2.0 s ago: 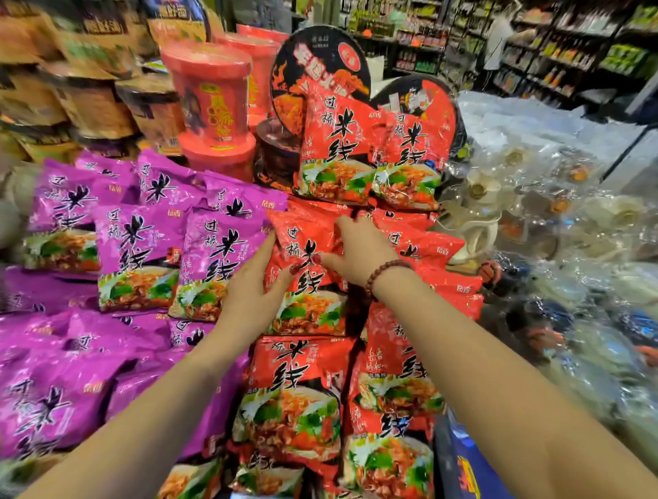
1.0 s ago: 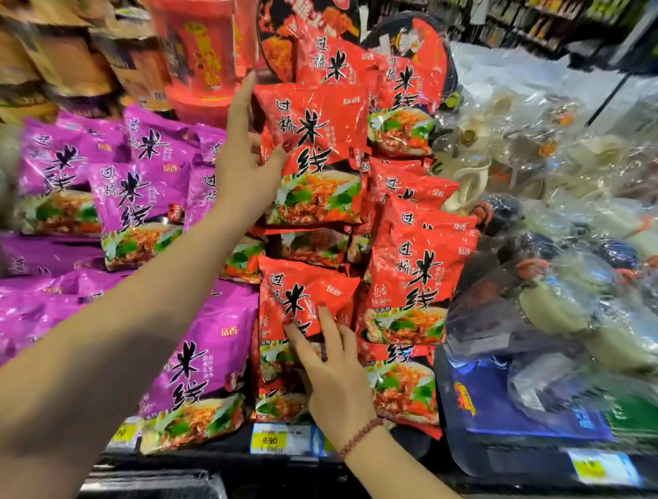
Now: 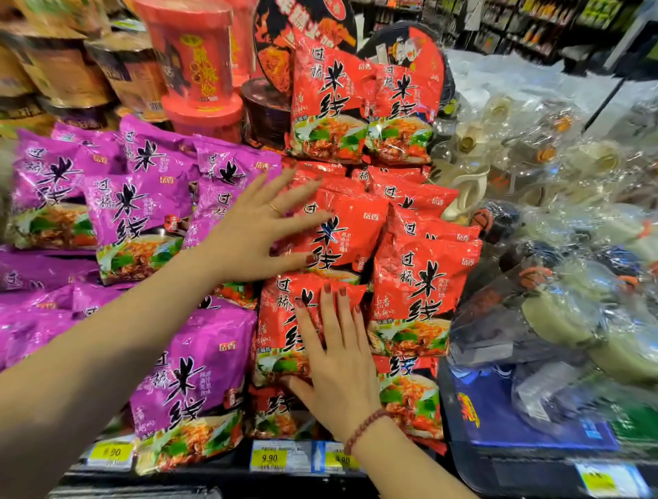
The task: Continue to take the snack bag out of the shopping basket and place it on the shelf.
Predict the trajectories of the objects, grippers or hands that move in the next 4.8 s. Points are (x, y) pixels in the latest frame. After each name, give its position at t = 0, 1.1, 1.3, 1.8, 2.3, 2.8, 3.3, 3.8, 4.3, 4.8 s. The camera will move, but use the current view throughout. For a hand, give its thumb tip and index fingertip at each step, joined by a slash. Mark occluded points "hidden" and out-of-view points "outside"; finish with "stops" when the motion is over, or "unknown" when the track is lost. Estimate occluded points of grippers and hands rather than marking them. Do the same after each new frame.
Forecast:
red rice noodle bag: (419, 295) (413, 291) (414, 293) (446, 246) (399, 276) (401, 300) (385, 296) (408, 305) (409, 306) (416, 302)
red rice noodle bag: (408, 391) (411, 394) (409, 390) (408, 374) (399, 389) (404, 382) (393, 378) (409, 389) (411, 392) (415, 389)
left hand: (311, 252)/(328, 209) (398, 367)/(378, 328) (418, 390)/(376, 333) (408, 405)/(399, 354) (399, 432)/(387, 383) (403, 410)/(377, 359) (401, 407)/(358, 332) (414, 386)/(357, 307) (425, 386)/(355, 299) (425, 371)/(379, 288)
right hand: (285, 377)/(306, 300) (421, 318)/(436, 297) (420, 318)/(432, 308) (446, 270)/(463, 260) (403, 304)/(419, 293) (424, 296)/(477, 244) (392, 292)/(422, 245) (419, 343)/(448, 302) (445, 307)/(478, 262) (432, 289)/(475, 238)

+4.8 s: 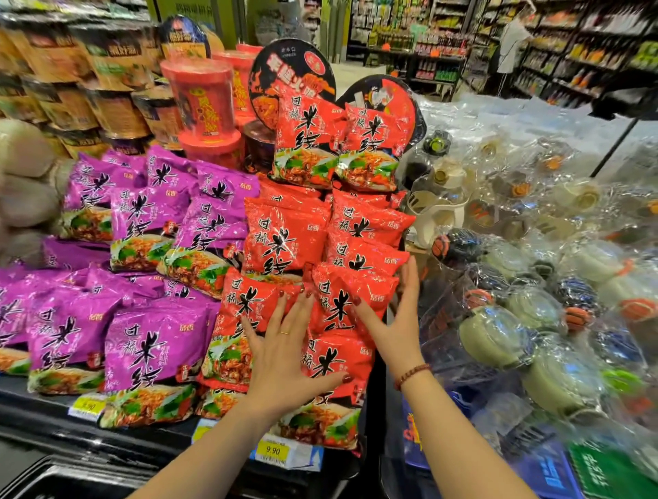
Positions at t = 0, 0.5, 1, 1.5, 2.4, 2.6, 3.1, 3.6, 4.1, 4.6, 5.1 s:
red rice noodle bag: (331, 383) (319, 376) stops
purple rice noodle bag: (204, 245) (204, 245) (204, 245) (204, 245) (206, 237) (218, 240) (207, 242) (212, 248) (211, 237) stops
purple rice noodle bag: (146, 228) (146, 228) (146, 228) (146, 228) (142, 221) (159, 223) (159, 219) (157, 222) (137, 222) stops
left hand: (348, 371)/(313, 289) (323, 347)/(324, 303) (267, 288)/(267, 247) (283, 245)/(296, 216) (131, 246)/(112, 211) (163, 232)/(142, 192) (161, 229)/(153, 183) (165, 219)/(158, 178) (107, 205)/(99, 175) (107, 226)/(65, 178) (117, 235)/(90, 180)
right hand: (355, 294)/(409, 254) (335, 337)/(346, 293) (302, 307)/(319, 264) (304, 300)/(324, 259) (169, 266)/(177, 219) (177, 262)/(183, 210) (170, 269)/(167, 213) (185, 216)/(221, 171) (98, 158)/(108, 137) (127, 163)/(127, 160) (117, 148)/(111, 146)

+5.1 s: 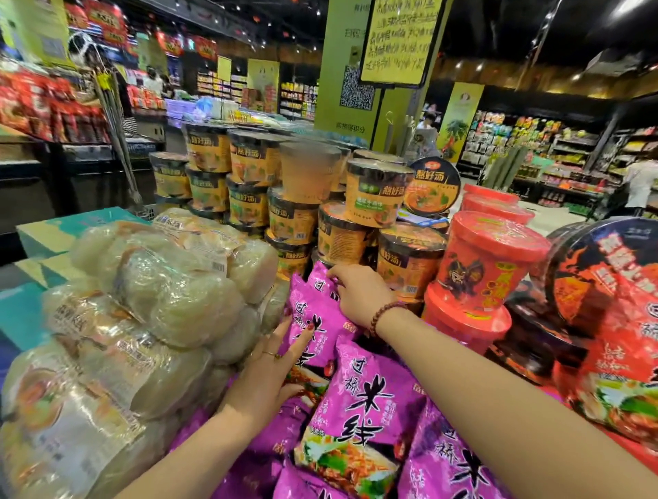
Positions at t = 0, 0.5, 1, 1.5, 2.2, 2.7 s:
left hand: (300, 386)/(312, 326) (260, 442)/(272, 395) outside outside outside outside
right hand: (341, 285)/(331, 277) (299, 465)/(306, 401) outside outside outside outside

